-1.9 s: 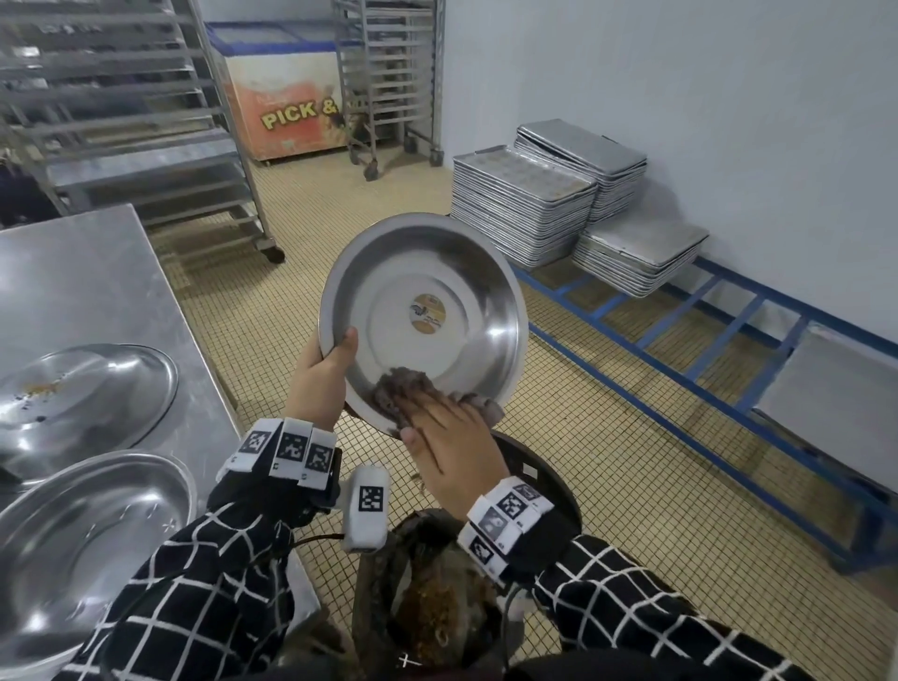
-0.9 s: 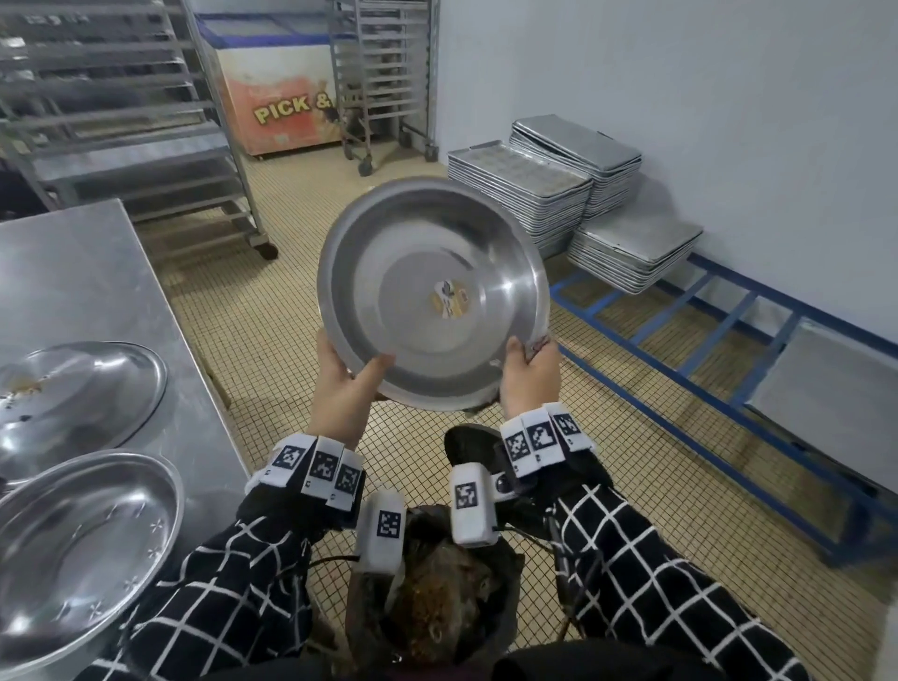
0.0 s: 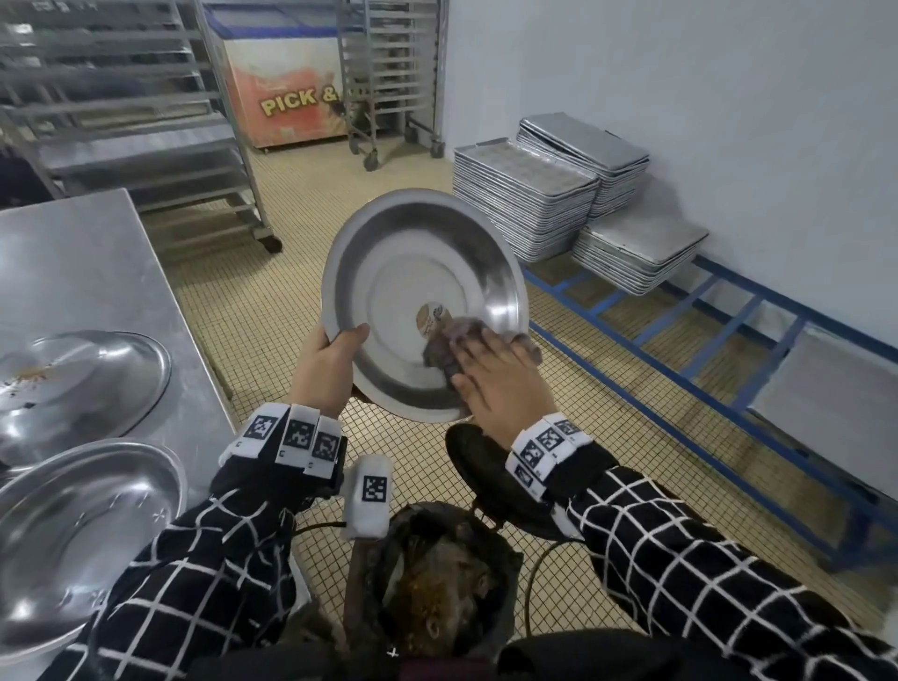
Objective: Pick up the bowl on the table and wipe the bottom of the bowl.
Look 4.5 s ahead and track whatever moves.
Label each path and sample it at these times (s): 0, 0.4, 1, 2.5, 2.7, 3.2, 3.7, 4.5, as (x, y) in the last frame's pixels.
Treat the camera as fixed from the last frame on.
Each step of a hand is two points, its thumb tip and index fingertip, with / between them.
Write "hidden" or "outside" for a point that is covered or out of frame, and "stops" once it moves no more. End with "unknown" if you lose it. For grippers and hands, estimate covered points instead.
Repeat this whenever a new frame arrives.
steel bowl with sticker: (424, 303) (425, 297) (441, 368) (420, 320) (431, 349) (438, 393) (443, 370) (448, 389)
grey-brown wiping cloth: (459, 343) (421, 371) (546, 334) (421, 379) (494, 332) (520, 358) (533, 353) (546, 354)
left hand: (364, 322)/(364, 318) (357, 298)/(370, 302) (368, 349)/(375, 346) (347, 318)/(358, 317) (363, 336)/(378, 343) (369, 366)/(376, 382) (373, 358)/(385, 364) (370, 361)/(377, 374)
right hand: (458, 374)/(456, 344) (435, 400)/(427, 382) (528, 335)/(536, 332) (435, 408)/(429, 382) (490, 370)/(501, 327) (524, 370)/(523, 366) (537, 343)/(535, 359) (542, 345)/(544, 356)

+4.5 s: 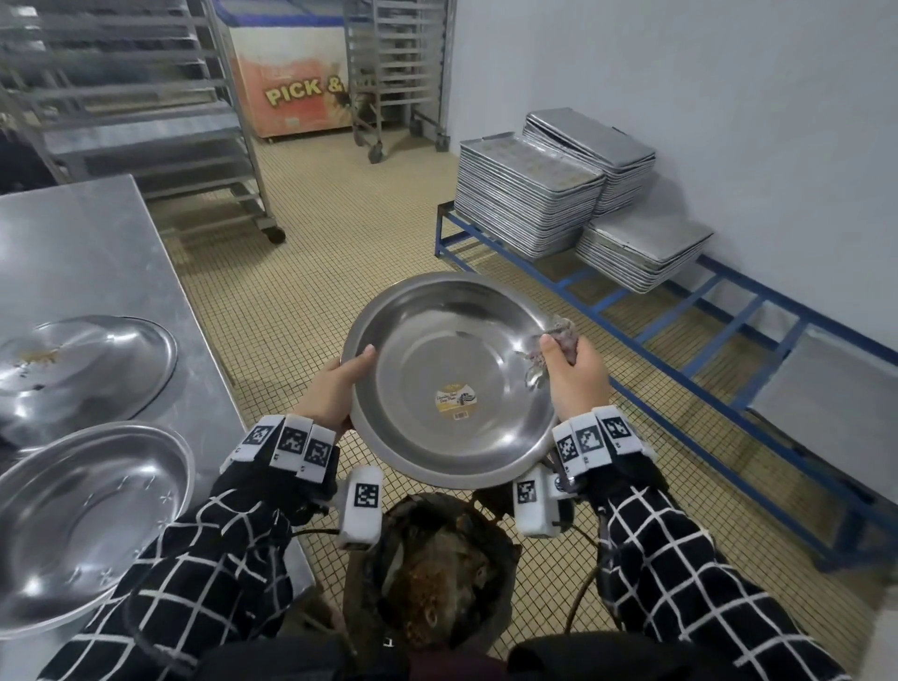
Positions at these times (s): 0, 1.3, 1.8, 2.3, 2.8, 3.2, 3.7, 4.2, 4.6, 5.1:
steel bowl with sticker: (453, 379) (463, 300) (448, 345) (453, 304) (431, 338) (418, 303) (416, 313) (428, 318) (435, 348) (450, 330)
grey-brown wiping cloth: (551, 347) (556, 353) (556, 344) (547, 336) (534, 344) (514, 336) (514, 333) (530, 320) (538, 337) (547, 350)
left hand: (377, 350)/(384, 363) (427, 352)/(433, 355) (369, 344)/(391, 354) (412, 349)/(423, 359) (358, 347)/(380, 357) (397, 361)/(406, 369) (349, 339)/(373, 350) (361, 325)/(389, 334) (357, 333)/(376, 349) (393, 340)/(414, 351)
right hand: (547, 337)/(549, 348) (542, 337)/(553, 343) (547, 334)/(551, 340) (535, 325)/(545, 329) (519, 338)/(526, 340) (501, 330)/(513, 329) (501, 330)/(511, 329) (514, 322)/(521, 318) (527, 335)/(529, 337) (536, 346)/(541, 350)

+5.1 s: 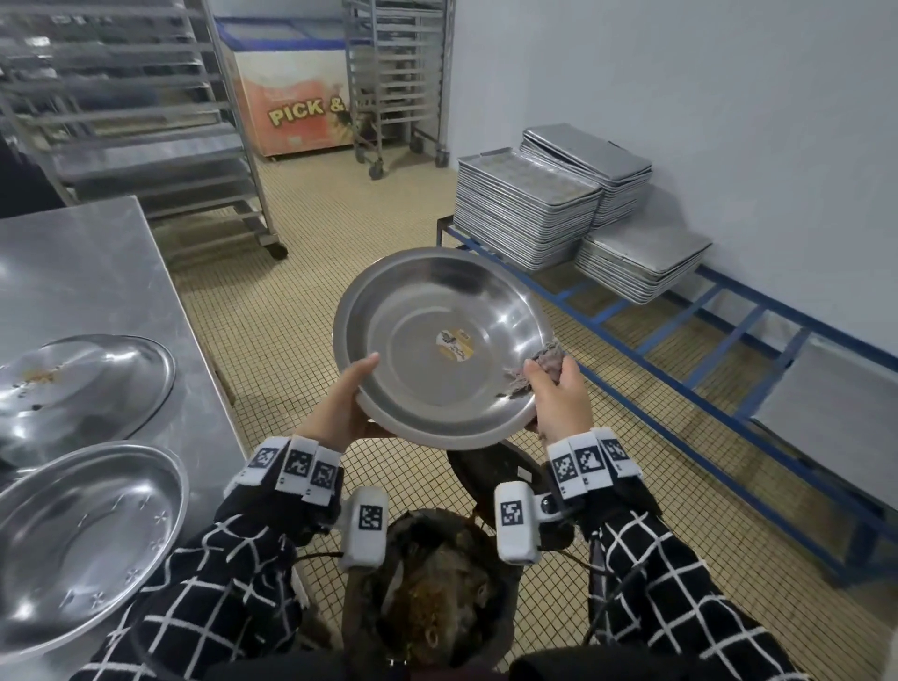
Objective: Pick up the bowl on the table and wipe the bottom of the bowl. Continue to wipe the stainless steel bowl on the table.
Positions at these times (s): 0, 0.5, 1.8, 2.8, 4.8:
steel bowl with sticker: (443, 347) (411, 362) outside outside outside
grey-brown wiping cloth: (540, 365) (527, 372) (66, 522) outside (106, 343)
left hand: (385, 357)/(407, 368) (328, 359)/(352, 376) outside outside outside
right hand: (529, 361)/(535, 365) (512, 369)/(517, 364) (32, 527)/(68, 522) outside (99, 333)/(120, 340)

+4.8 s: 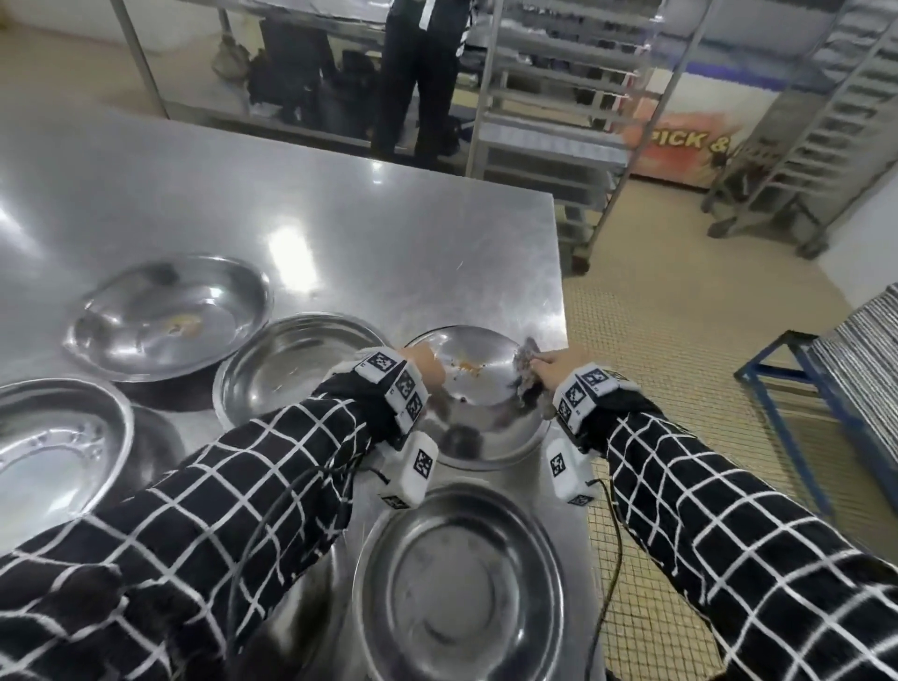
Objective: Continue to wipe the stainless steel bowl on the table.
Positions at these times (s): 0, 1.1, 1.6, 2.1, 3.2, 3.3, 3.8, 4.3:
grey-brown wiping cloth: (528, 368) (605, 363) (716, 392) (857, 675) outside outside outside outside
plain steel bowl: (473, 393) (537, 386) (585, 402) (671, 573) outside outside (814, 658) (848, 661)
left hand: (436, 370)/(428, 372) (526, 351)/(479, 367) (537, 308)/(508, 359) unknown
right hand: (534, 360)/(535, 368) (620, 359)/(607, 356) (729, 399)/(720, 404) outside outside outside outside outside

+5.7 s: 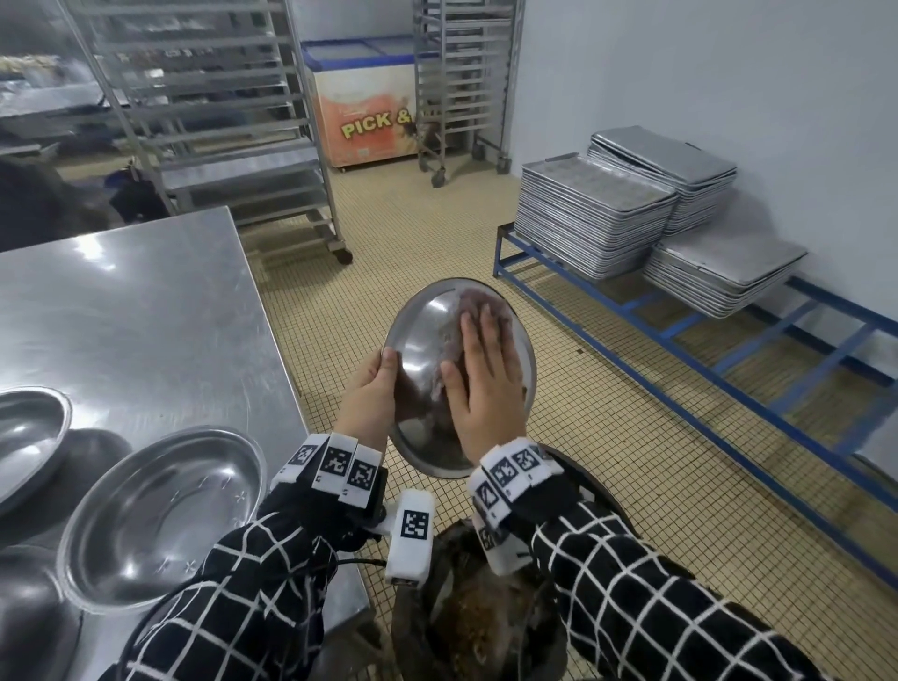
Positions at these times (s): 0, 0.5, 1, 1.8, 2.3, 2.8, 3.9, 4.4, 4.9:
grey-brown wiping cloth: (481, 310) (485, 379) (531, 340) (544, 387) (567, 370) (588, 378) (552, 383) (485, 349) (591, 407)
plain steel bowl: (456, 376) (440, 372) (456, 396) (469, 416) (482, 413) (488, 420) (481, 428) (487, 425) (493, 434)
left hand: (394, 348)/(414, 354) (376, 350)/(398, 356) (384, 351)/(409, 362) (418, 357)/(436, 376) (430, 355)/(444, 385) (414, 379)/(424, 389) (430, 366)/(445, 386) (453, 360)/(464, 385) (430, 362)/(448, 385)
right hand: (456, 357)/(480, 311) (468, 424)/(486, 375) (523, 375)/(536, 337) (547, 388)/(543, 380) (571, 372)/(572, 363) (579, 375)/(575, 379) (558, 392)/(551, 386) (483, 394)/(492, 351) (597, 405)/(584, 400)

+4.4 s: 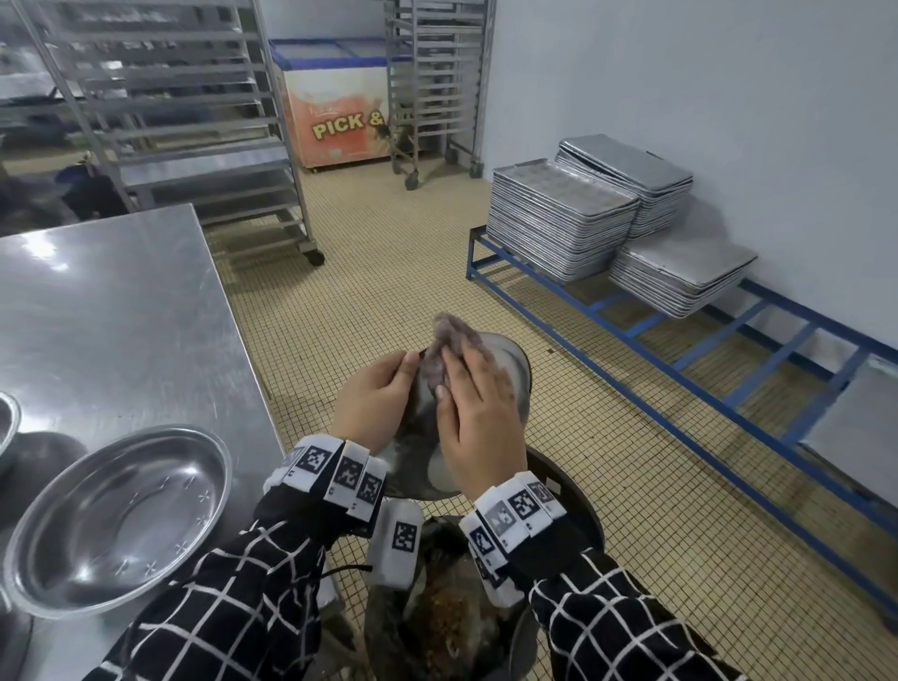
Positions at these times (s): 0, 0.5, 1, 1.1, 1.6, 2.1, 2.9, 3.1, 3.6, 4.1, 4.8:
grey-brown wiping cloth: (449, 341) (552, 397) (495, 376) (480, 370) (535, 349) (474, 332) (526, 362) (488, 358) (493, 348) (452, 342) (557, 376)
plain steel bowl: (452, 414) (459, 425) (468, 450) (464, 446) (464, 417) (463, 412) (464, 440) (461, 449) (462, 433) (447, 400) (471, 414)
left hand: (418, 352)/(429, 376) (396, 355)/(414, 377) (449, 385)/(457, 401) (447, 380)/(453, 404) (427, 346)/(439, 376) (428, 351)/(438, 378) (428, 376)/(424, 359) (436, 380)/(436, 399) (415, 367)/(428, 389) (407, 349)/(425, 373) (402, 364)/(412, 368)
right hand: (448, 384)/(457, 344) (558, 395)/(546, 391) (493, 382)/(494, 382) (485, 377)/(485, 366) (536, 375)/(533, 365) (464, 381)/(466, 352) (521, 365)/(518, 373) (486, 367)/(491, 368) (492, 390)/(497, 368) (440, 394)/(443, 354) (557, 369)/(549, 371)

